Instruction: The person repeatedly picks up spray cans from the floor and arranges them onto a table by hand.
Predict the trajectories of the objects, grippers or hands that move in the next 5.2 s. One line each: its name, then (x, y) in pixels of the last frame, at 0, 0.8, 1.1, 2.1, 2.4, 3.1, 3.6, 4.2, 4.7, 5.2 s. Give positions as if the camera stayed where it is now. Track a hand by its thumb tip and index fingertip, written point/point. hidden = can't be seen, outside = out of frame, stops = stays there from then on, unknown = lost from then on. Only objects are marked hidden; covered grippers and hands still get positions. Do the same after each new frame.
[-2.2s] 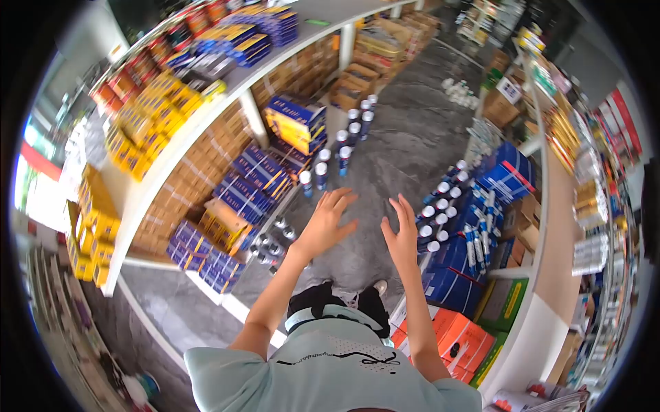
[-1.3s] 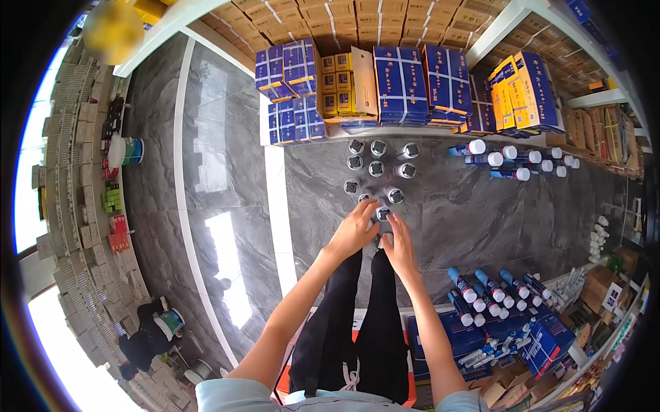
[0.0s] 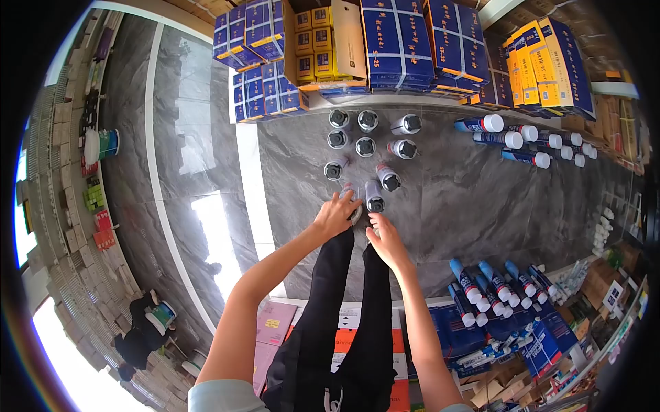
white spray can with black cap: (351, 202) hidden hidden outside outside outside outside outside outside outside
right hand: (367, 230)/(371, 216) (462, 306)/(439, 284) (484, 375)/(478, 352) outside outside outside outside outside outside outside

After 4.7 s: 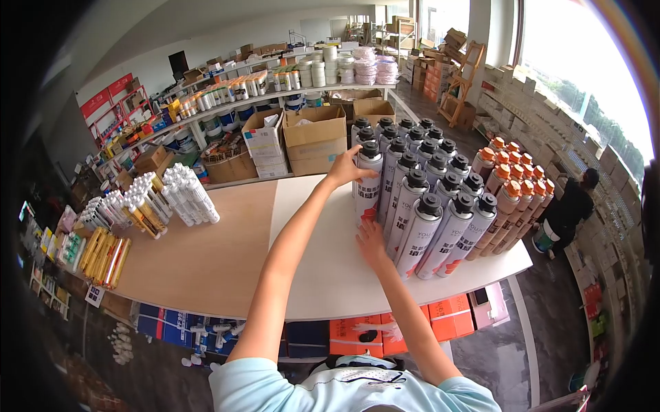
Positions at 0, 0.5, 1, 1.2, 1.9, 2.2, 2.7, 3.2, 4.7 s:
left hand: (375, 176)/(361, 149) (365, 167)/(361, 137) (377, 178)/(362, 154) (376, 176)/(362, 156) (376, 177)/(364, 158) (374, 183)/(362, 164) (375, 185)/(362, 164) (375, 176)/(355, 149) (368, 135)/(369, 128)
right hand: (374, 224)/(365, 218) (376, 219)/(365, 216) (372, 221)/(362, 219) (372, 223)/(363, 220) (374, 226)/(364, 223) (374, 225)/(364, 223) (373, 228)/(364, 227) (376, 229)/(365, 228) (378, 232)/(367, 231)

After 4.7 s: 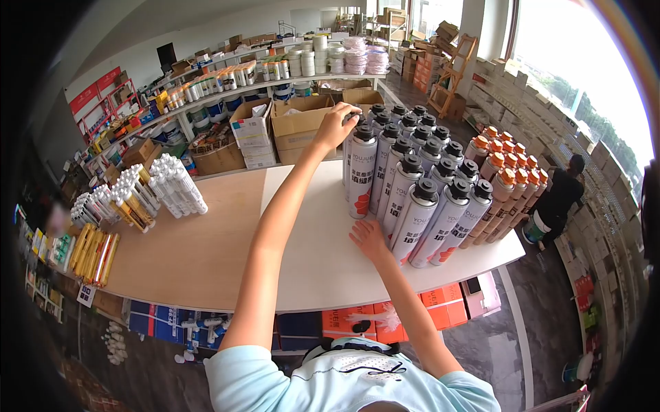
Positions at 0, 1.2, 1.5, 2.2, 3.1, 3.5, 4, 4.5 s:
left hand: (361, 120)/(362, 113) (363, 154)/(350, 128) (336, 242)/(324, 219) (276, 330)/(256, 313) outside outside outside outside
right hand: (370, 219)/(359, 219) (367, 229)/(353, 227) (362, 234)/(353, 226) (292, 310)/(291, 289) outside outside outside outside

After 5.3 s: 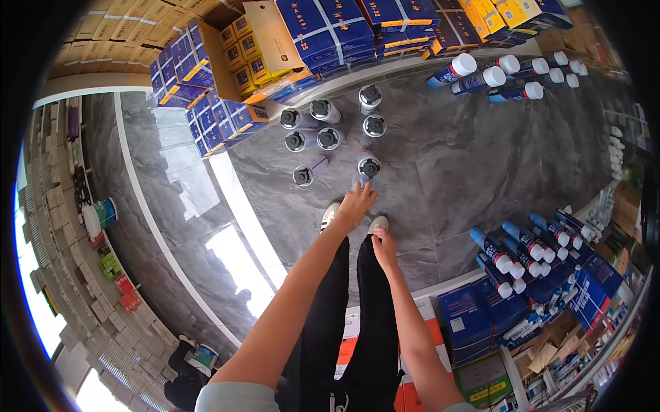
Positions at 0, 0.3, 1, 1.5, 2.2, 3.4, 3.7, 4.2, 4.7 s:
white spray can with black cap: (358, 186) (351, 197) (347, 347) hidden outside outside outside outside outside
left hand: (360, 207)/(372, 193) (353, 217)/(358, 197) (308, 385)/(282, 351) unknown
right hand: (374, 234)/(374, 228) (377, 244)/(380, 238) (433, 265)/(424, 250) (491, 377)/(479, 341) outside outside outside outside outside

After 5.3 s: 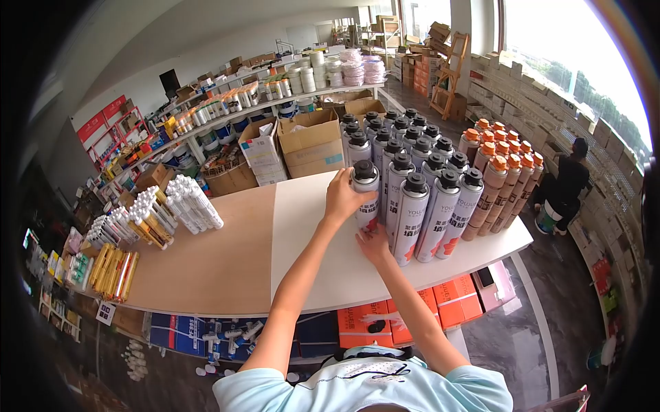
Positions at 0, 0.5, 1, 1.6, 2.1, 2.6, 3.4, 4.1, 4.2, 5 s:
white spray can with black cap: (359, 150) (359, 150) (359, 150) (359, 150) (359, 150) (359, 150) (352, 152) (348, 159) stops
left hand: (374, 194)/(360, 172) (374, 181)/(358, 162) (378, 182)/(355, 161) (377, 183)/(355, 163) (375, 184)/(354, 166) (345, 154)/(335, 137) (361, 140)/(358, 135) (357, 141)/(355, 134) (348, 139)/(348, 127) (369, 173)/(367, 146)
right hand: (378, 222)/(364, 226) (377, 225)/(366, 229) (374, 226)/(367, 228) (374, 225)/(368, 228) (374, 226)/(367, 229) (369, 236)/(362, 238) (373, 235)/(367, 235) (371, 232)/(364, 232) (372, 232)/(365, 231) (374, 225)/(362, 228)

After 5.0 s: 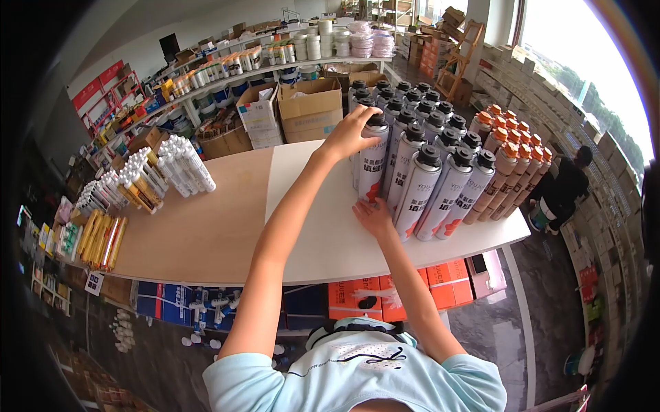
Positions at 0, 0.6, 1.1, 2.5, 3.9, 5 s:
left hand: (379, 141)/(380, 113) (364, 167)/(351, 130) (299, 265)/(284, 243) outside outside outside
right hand: (375, 197)/(362, 199) (356, 207)/(351, 202) (332, 261)/(338, 237) outside outside outside

